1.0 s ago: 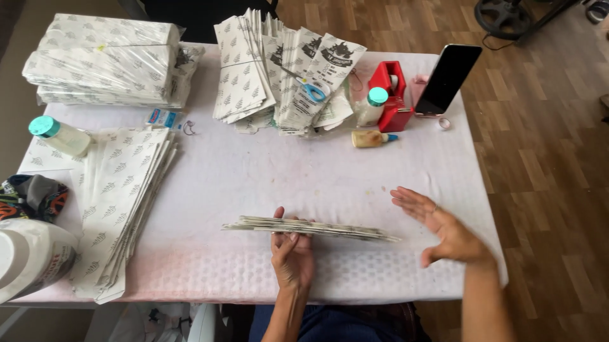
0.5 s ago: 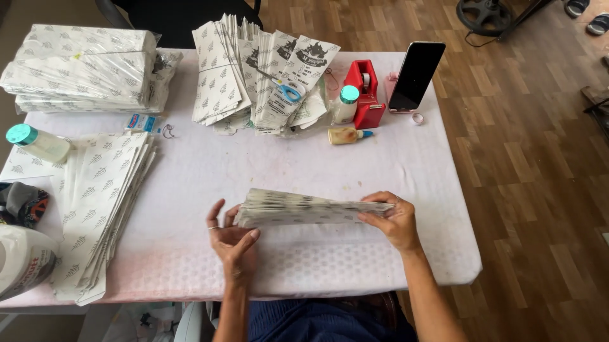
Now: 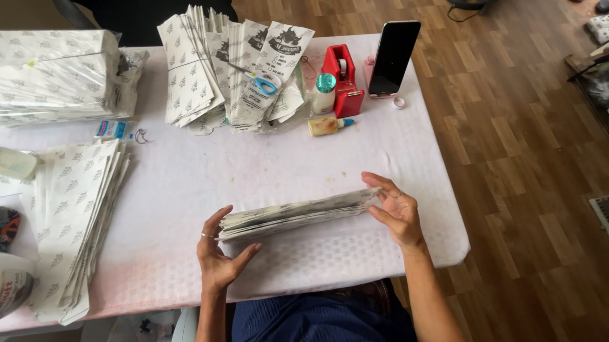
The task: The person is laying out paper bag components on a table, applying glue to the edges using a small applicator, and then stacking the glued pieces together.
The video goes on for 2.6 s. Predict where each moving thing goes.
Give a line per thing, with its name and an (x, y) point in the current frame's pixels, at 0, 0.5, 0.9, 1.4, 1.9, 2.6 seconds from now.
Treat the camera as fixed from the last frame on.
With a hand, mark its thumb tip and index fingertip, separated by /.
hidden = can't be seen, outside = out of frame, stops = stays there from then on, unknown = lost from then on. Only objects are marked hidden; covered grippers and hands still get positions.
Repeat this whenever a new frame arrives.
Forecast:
stack of printed white paper bags: (297, 214) (304, 229) (300, 215) (300, 213) (300, 219) (300, 222)
left hand: (258, 243)/(229, 210) (265, 243)/(237, 209) (265, 239)/(236, 200) (266, 240)/(239, 204) (270, 238)/(245, 208) (266, 237)/(247, 209)
right hand: (370, 209)/(367, 181) (383, 201)/(385, 198) (385, 212)/(387, 206) (398, 208)/(394, 178) (374, 208)/(375, 207) (376, 201)/(375, 199)

